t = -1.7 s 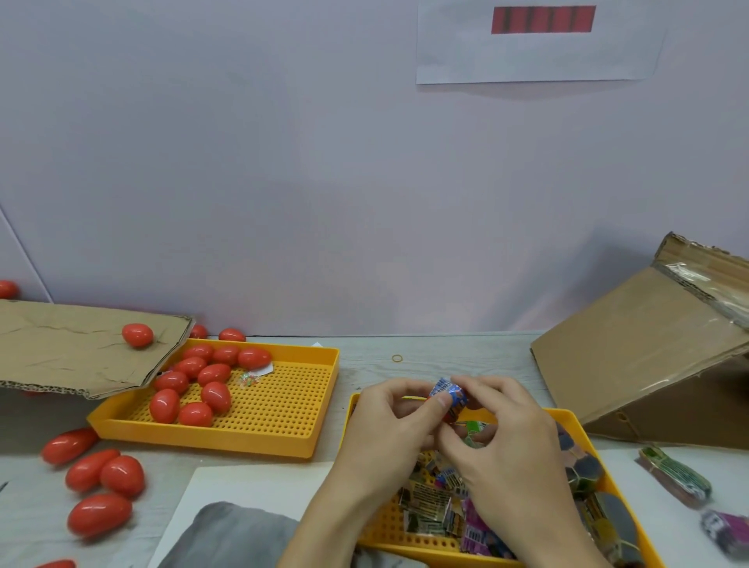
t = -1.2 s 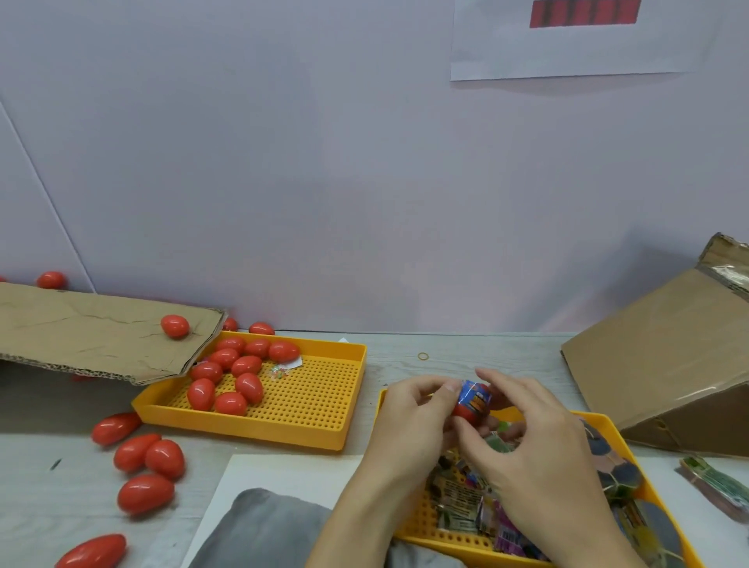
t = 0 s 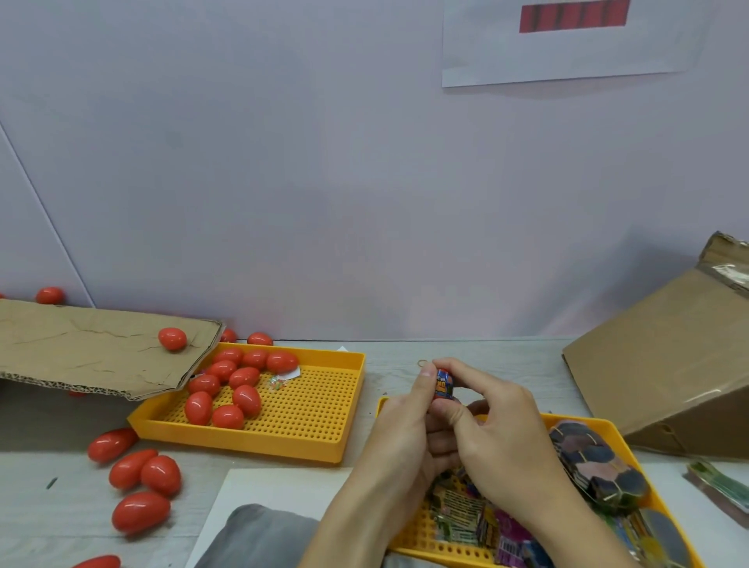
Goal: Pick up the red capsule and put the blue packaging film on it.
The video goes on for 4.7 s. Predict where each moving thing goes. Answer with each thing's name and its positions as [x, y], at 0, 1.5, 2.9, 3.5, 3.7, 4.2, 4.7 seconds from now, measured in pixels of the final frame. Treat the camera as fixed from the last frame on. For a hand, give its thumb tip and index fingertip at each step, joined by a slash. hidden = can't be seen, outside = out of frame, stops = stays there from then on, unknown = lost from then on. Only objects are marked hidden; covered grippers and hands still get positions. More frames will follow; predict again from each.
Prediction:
left hand: [434, 365]/[469, 399] [427, 366]/[464, 396] [430, 366]/[464, 381] [436, 369]/[462, 385] [436, 369]/[467, 389] [437, 362]/[459, 383] [417, 365]/[462, 377]
right hand: [438, 401]/[418, 380] [443, 404]/[435, 368] [434, 403]/[430, 355] [439, 396]/[442, 351] [442, 395]/[446, 347] [436, 400]/[434, 352] [428, 400]/[429, 351]

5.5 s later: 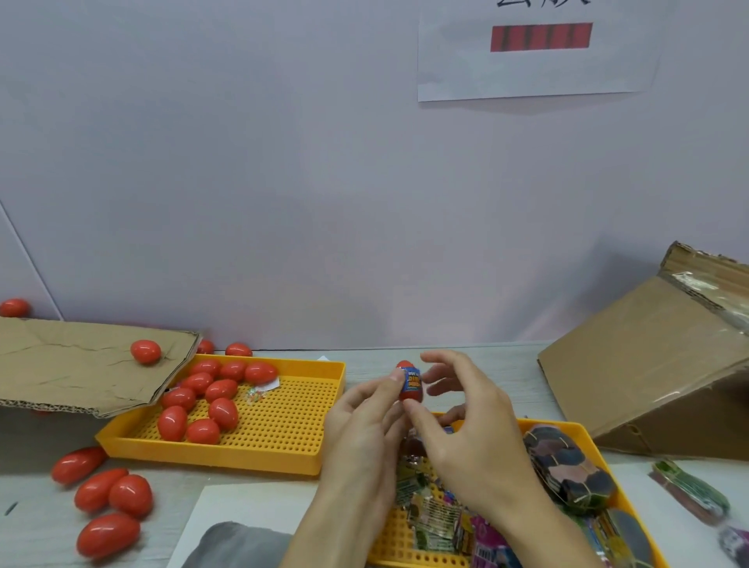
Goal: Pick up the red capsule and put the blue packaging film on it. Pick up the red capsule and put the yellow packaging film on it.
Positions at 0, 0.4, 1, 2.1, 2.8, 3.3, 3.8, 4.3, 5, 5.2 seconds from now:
red capsule: [408, 382] [461, 388] outside hidden hidden hidden hidden hidden hidden hidden
blue packaging film: [411, 382] [466, 391] outside hidden hidden hidden hidden hidden hidden hidden
red capsule: [204, 432] [204, 432] [204, 432] hidden [397, 402] [383, 401] [401, 419] [394, 411] stops
yellow packaging film: [439, 518] [439, 518] [439, 518] [439, 518] [433, 523] [435, 488] [445, 422] [439, 403] stops
left hand: [407, 376]/[405, 379] [394, 375]/[420, 391] [371, 373]/[394, 380] [234, 372]/[230, 371] [387, 373]/[415, 384] [374, 371]/[401, 382] [451, 401]/[454, 414] [446, 394]/[438, 424] [438, 391]/[428, 413] [444, 396]/[435, 415]
right hand: [404, 396]/[413, 358] [463, 376]/[458, 378] [582, 315]/[548, 315] [426, 462]/[414, 472] [409, 503]/[419, 501] [419, 467]/[419, 453] [441, 414]/[432, 390] [456, 399]/[438, 384] [439, 387]/[431, 397] [444, 386]/[431, 397]

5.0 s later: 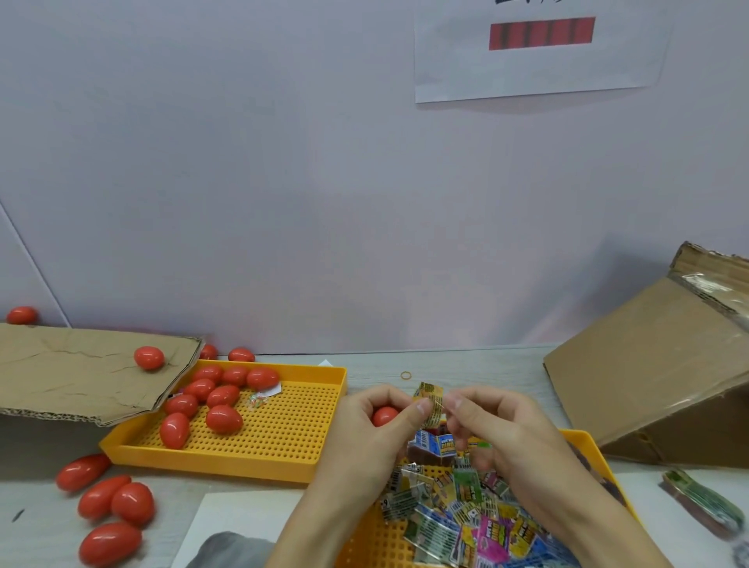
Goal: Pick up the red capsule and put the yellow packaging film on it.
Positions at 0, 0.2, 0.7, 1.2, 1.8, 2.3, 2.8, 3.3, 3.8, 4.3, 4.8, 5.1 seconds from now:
red capsule: [385, 417] [388, 419] [383, 414] [386, 418] [384, 417] [400, 394] [403, 393] [415, 404] [416, 410] [420, 416] stops
yellow packaging film: [432, 405] [435, 409] [433, 414] [442, 409] [436, 419] [464, 397] [463, 392] [445, 394] [432, 406] [439, 406] [443, 410] [437, 410]
left hand: [437, 401]/[427, 423] [443, 406]/[434, 425] [423, 399]/[431, 400] [429, 402]/[438, 403] [423, 400]/[432, 403] [405, 378]/[411, 375] [407, 401]/[395, 373] [417, 391]/[414, 384] [424, 397]/[416, 393] [446, 424]/[423, 396] [446, 424]/[426, 389] [445, 423]/[436, 388]
right hand: [438, 397]/[430, 406] [443, 395]/[431, 406] [434, 394]/[443, 440] [448, 387]/[437, 410] [440, 395]/[431, 419] [471, 378]/[460, 387] [472, 375]/[462, 380] [451, 389]/[446, 391] [436, 402]/[430, 406] [443, 389]/[438, 399] [446, 388]/[437, 396] [437, 396]/[432, 408]

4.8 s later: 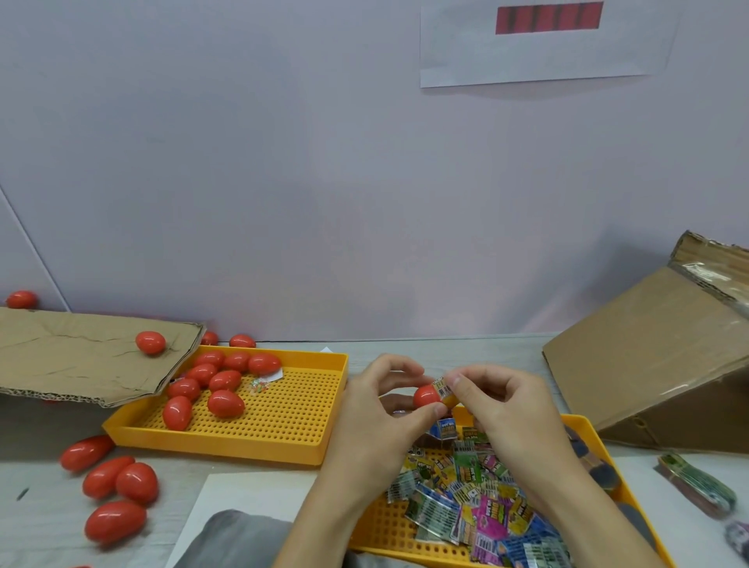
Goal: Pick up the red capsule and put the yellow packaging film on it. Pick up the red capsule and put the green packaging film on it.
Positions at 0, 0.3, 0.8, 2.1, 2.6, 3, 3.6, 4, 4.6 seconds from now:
red capsule: [429, 397] [428, 399] [415, 384] [422, 391] [407, 386] [546, 311] hidden hidden hidden
yellow packaging film: [445, 392] [439, 392] [429, 372] [422, 388] [416, 388] [545, 301] hidden hidden hidden
red capsule: [226, 404] [226, 404] [226, 404] [226, 404] [226, 404] [226, 404] [226, 404] [249, 408] hidden
left hand: [448, 406]/[428, 373] [446, 406]/[438, 372] [437, 378]/[423, 365] [409, 375]/[435, 386] [413, 375]/[406, 384] [362, 346]/[374, 351] [218, 411]/[204, 384] [266, 405]/[242, 383] [362, 330]/[373, 387]
right hand: [448, 371]/[439, 380] [439, 379]/[434, 390] [407, 395]/[426, 368] [412, 403]/[409, 357] [393, 401]/[395, 377] [554, 297]/[530, 330] [411, 396]/[402, 386] [429, 390]/[412, 381] [403, 534]/[428, 498]

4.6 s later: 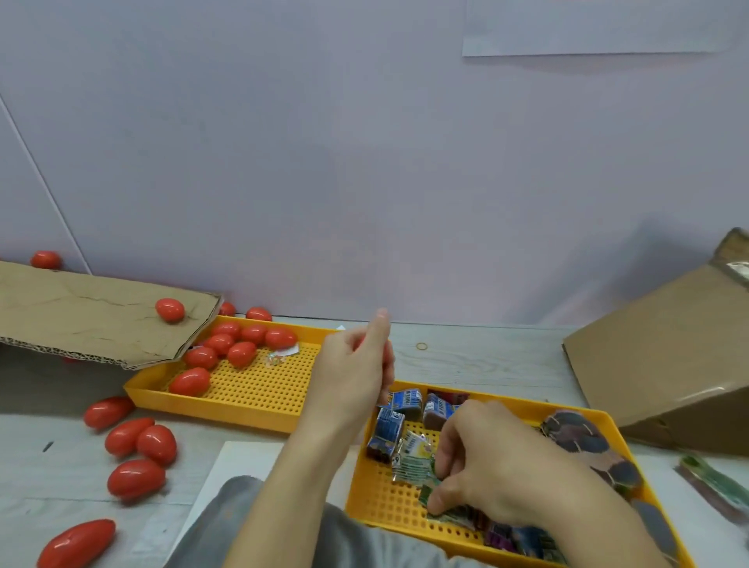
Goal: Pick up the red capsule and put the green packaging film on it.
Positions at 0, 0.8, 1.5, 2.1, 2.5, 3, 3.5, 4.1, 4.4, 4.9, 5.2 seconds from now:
red capsule: hidden hidden [408, 389] [417, 401] [402, 371] [407, 374] [430, 370] [432, 368] [439, 374] [443, 378] [443, 382]
green packaging film: [446, 507] [459, 480] [460, 391] [453, 383] [450, 375] [455, 384] [471, 363] [449, 359] [455, 370] [460, 373] [455, 377]
left hand: [385, 311]/[394, 368] [416, 328]/[419, 387] [457, 383]/[460, 402] [448, 365]/[452, 391] [439, 360]/[450, 356] [444, 365]/[458, 365] [445, 375]/[440, 346] [450, 373]/[430, 344] [456, 389]/[436, 346] [464, 393]/[444, 344] [465, 391]/[457, 354]
right hand: [416, 514]/[442, 481] [431, 456]/[445, 456] [461, 368]/[463, 345] [451, 372]/[449, 340] [461, 374]/[454, 335] [460, 356]/[444, 381] [479, 345]/[466, 363] [454, 365]/[453, 366] [461, 353]/[458, 364] [460, 352]/[455, 363] [453, 361]/[449, 367]

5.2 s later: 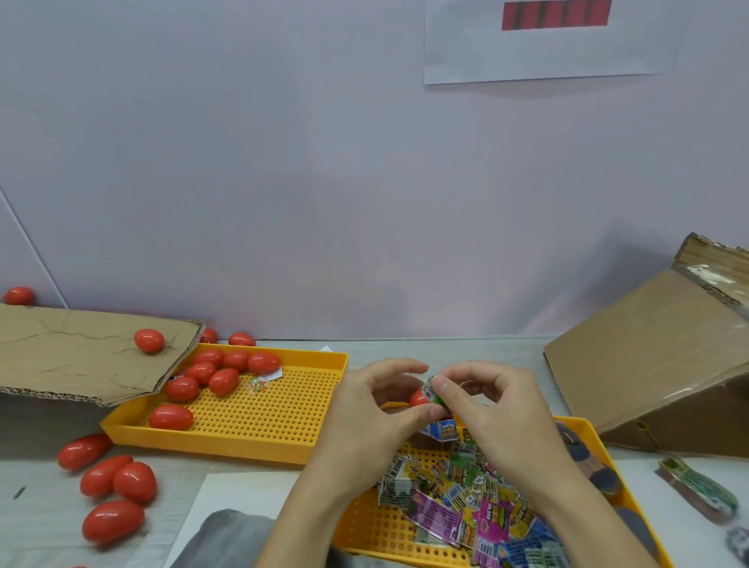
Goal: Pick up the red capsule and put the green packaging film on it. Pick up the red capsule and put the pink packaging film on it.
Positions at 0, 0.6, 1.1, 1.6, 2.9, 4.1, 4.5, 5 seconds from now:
red capsule: [423, 399] [419, 397] [418, 396] [420, 393] [609, 280] hidden hidden hidden
green packaging film: [435, 394] [418, 378] [414, 382] [422, 388] [595, 275] hidden hidden hidden
red capsule: [264, 363] [264, 363] [264, 363] [264, 363] [264, 363] [303, 344] [419, 379] [370, 361]
left hand: [446, 407]/[437, 370] [431, 381]/[413, 378] [426, 384]/[436, 406] [409, 370]/[441, 390] [358, 347]/[370, 356] [303, 339]/[296, 325] [430, 367]/[427, 365] [383, 352]/[383, 344]
right hand: [432, 378]/[428, 384] [404, 404]/[409, 375] [410, 410]/[399, 384] [405, 401]/[403, 367] [623, 261]/[577, 277] [422, 456]/[426, 465] [417, 527]/[421, 488] [414, 488]/[425, 480]

